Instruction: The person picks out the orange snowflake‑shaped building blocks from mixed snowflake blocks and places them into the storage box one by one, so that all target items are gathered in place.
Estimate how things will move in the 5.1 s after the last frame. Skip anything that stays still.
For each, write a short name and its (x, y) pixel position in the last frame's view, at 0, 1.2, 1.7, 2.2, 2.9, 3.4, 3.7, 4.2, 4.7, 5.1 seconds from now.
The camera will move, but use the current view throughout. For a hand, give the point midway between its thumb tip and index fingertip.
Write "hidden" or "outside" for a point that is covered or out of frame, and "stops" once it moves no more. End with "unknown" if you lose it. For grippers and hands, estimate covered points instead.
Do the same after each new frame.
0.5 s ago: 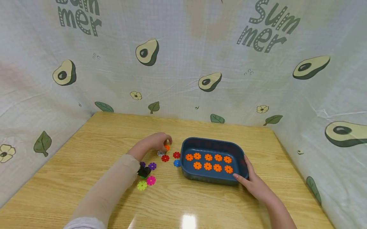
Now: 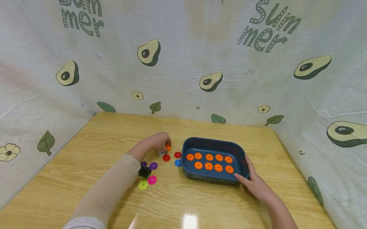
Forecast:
orange snowflake block: (168, 147) (182, 140) (189, 148) (192, 154) (192, 161) (192, 164) stops
left hand: (169, 151) (185, 144) (193, 153) (195, 159) (195, 165) (194, 168) (193, 168) (193, 166) (193, 163) (193, 162)

